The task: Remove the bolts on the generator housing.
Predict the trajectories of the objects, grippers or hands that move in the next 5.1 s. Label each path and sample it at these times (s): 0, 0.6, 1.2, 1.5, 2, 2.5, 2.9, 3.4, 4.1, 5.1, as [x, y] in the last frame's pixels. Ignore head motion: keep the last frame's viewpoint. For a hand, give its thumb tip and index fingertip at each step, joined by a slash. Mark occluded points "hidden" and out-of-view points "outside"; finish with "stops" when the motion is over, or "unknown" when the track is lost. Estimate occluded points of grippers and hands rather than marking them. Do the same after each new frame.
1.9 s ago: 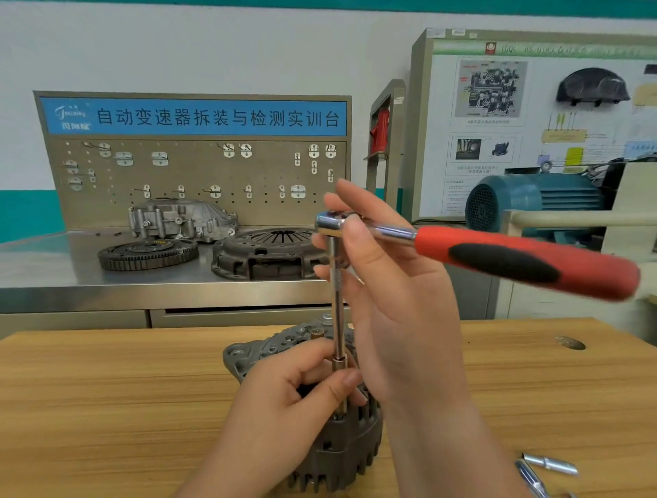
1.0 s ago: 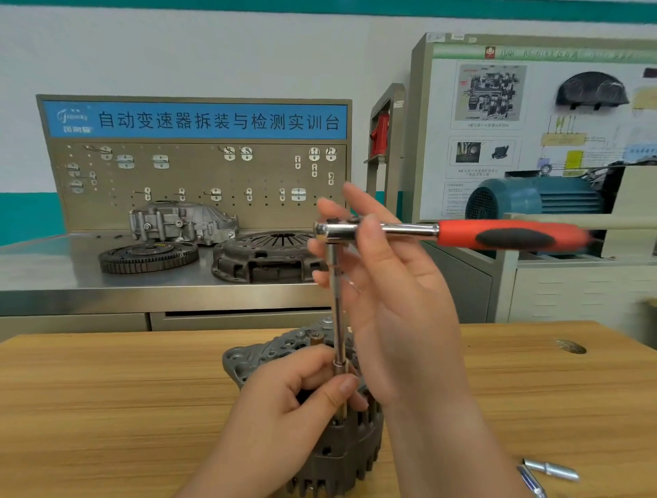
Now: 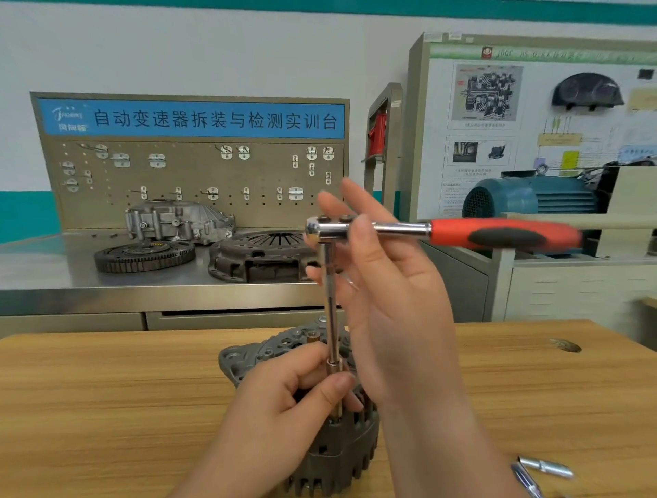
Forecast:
red-handled ratchet wrench with extension and socket: [425, 231] [400, 247] [428, 235] [420, 234] [420, 228] [422, 232] [408, 224] [391, 218] [423, 235] [420, 226]
left hand: [350, 382]/[363, 351] [347, 380]/[359, 354] [349, 376]/[361, 355] [347, 383]/[361, 352] [355, 383]/[364, 352] [356, 366]/[362, 366] [351, 381]/[365, 350] [351, 378]/[360, 358] [350, 379]/[361, 362] [345, 384]/[363, 355]
right hand: [350, 219]/[328, 189] [332, 230]/[318, 188] [357, 211]/[337, 175] [343, 222]/[320, 187] [347, 219]/[318, 194] [346, 222]/[321, 194] [382, 217]/[326, 208] [374, 216]/[318, 206] [348, 225]/[321, 191] [351, 224]/[325, 188]

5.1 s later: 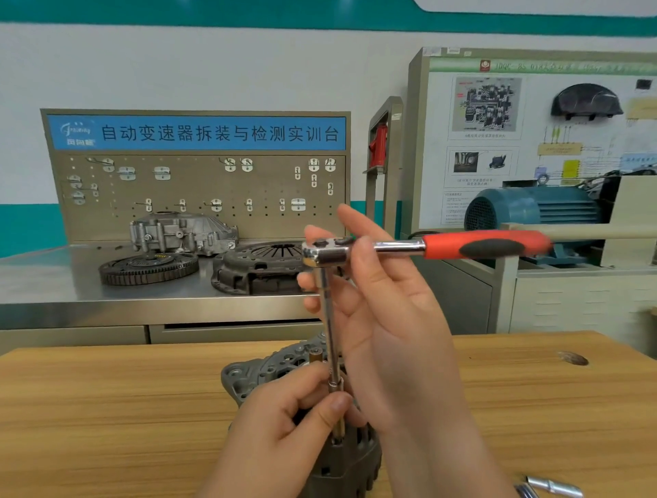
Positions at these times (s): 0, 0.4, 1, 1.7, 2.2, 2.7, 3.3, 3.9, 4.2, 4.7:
red-handled ratchet wrench with extension and socket: [420, 246] [400, 240] [388, 234] [416, 246] [408, 239] [399, 236] [417, 246] [413, 257] [414, 243] [421, 248]
right hand: [352, 246]/[326, 211] [381, 242]/[324, 224] [376, 239]/[321, 228] [345, 248]/[327, 222] [352, 247]/[325, 223] [361, 244]/[325, 222] [345, 252]/[330, 227] [338, 256]/[322, 225] [353, 250]/[331, 218] [348, 252]/[332, 221]

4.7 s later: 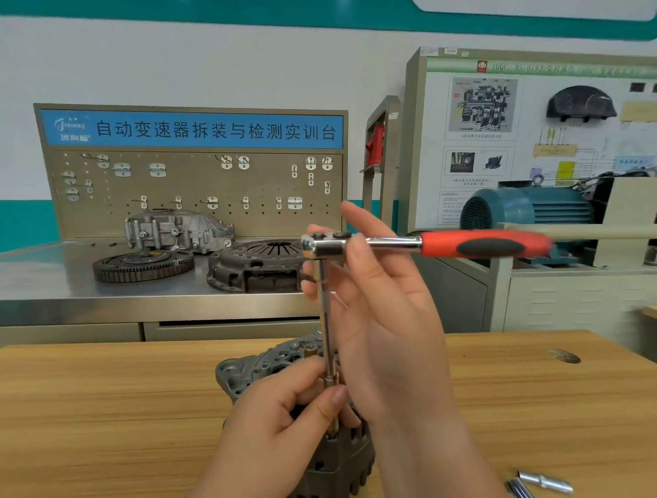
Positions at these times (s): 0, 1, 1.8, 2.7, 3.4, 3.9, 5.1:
red-handled ratchet wrench with extension and socket: [416, 243] [409, 253] [400, 233] [396, 233] [410, 245] [404, 247] [403, 237]
right hand: [342, 247]/[327, 215] [330, 251]/[313, 219] [349, 244]/[322, 216] [361, 241]/[327, 213] [337, 246]/[320, 222] [332, 251]/[326, 212] [365, 234]/[335, 218]

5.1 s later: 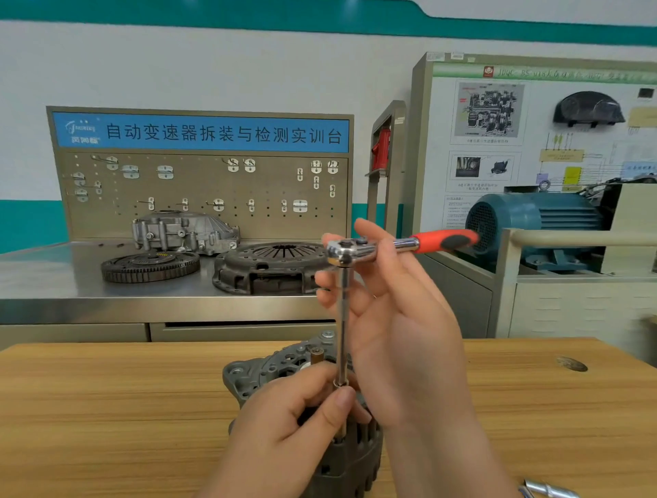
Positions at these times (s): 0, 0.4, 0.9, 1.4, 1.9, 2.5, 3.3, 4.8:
red-handled ratchet wrench with extension and socket: [412, 243] [423, 249] [424, 251] [424, 250] [418, 247] [407, 244] [420, 249] [425, 249]
right hand: [376, 241]/[344, 224] [365, 239]/[346, 227] [368, 242]/[345, 229] [370, 240]/[347, 227] [367, 243]/[348, 229] [382, 246]/[350, 220] [357, 253]/[333, 225] [381, 240]/[336, 220]

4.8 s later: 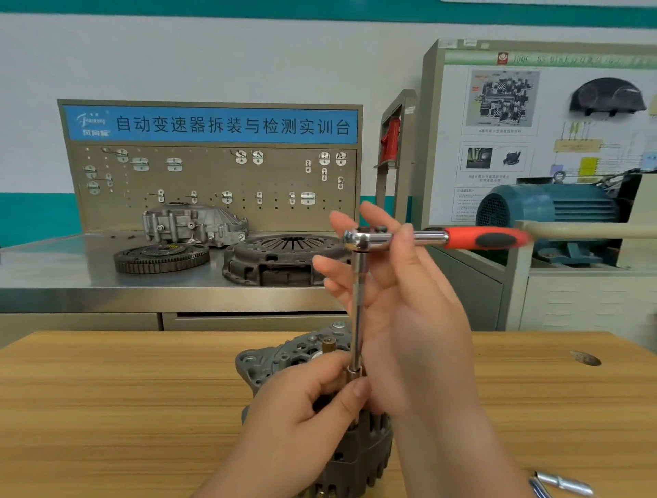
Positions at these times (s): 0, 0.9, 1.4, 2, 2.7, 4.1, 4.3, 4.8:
red-handled ratchet wrench with extension and socket: [441, 237] [442, 237] [436, 238] [435, 235] [428, 255] [440, 249] [438, 236] [421, 229]
left hand: [371, 380]/[381, 362] [369, 385]/[377, 364] [369, 385]/[378, 370] [365, 379]/[370, 369] [358, 384]/[371, 374] [366, 382]/[379, 359] [366, 379]/[371, 359] [369, 381]/[373, 361]
right hand: [397, 227]/[351, 207] [383, 228]/[343, 206] [376, 230]/[338, 208] [398, 224]/[350, 211] [341, 246]/[335, 210] [365, 242]/[344, 205] [383, 235]/[355, 201] [385, 233]/[345, 209]

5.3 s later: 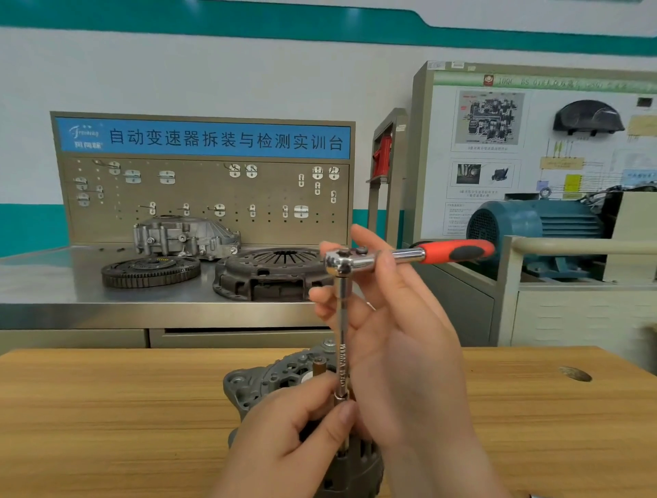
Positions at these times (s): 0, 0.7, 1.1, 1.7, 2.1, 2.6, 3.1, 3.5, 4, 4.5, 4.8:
red-handled ratchet wrench with extension and socket: [419, 254] [425, 270] [430, 264] [432, 266] [428, 269] [418, 277] [411, 276] [428, 260] [430, 264] [427, 269] [422, 255]
right hand: [378, 259]/[339, 228] [352, 267]/[337, 237] [361, 264]/[339, 237] [360, 265]/[339, 233] [351, 266]/[349, 215] [339, 269]/[328, 234] [343, 267]/[329, 231] [355, 258]/[335, 229] [356, 263]/[337, 230] [356, 262]/[337, 224] [384, 249]/[342, 224]

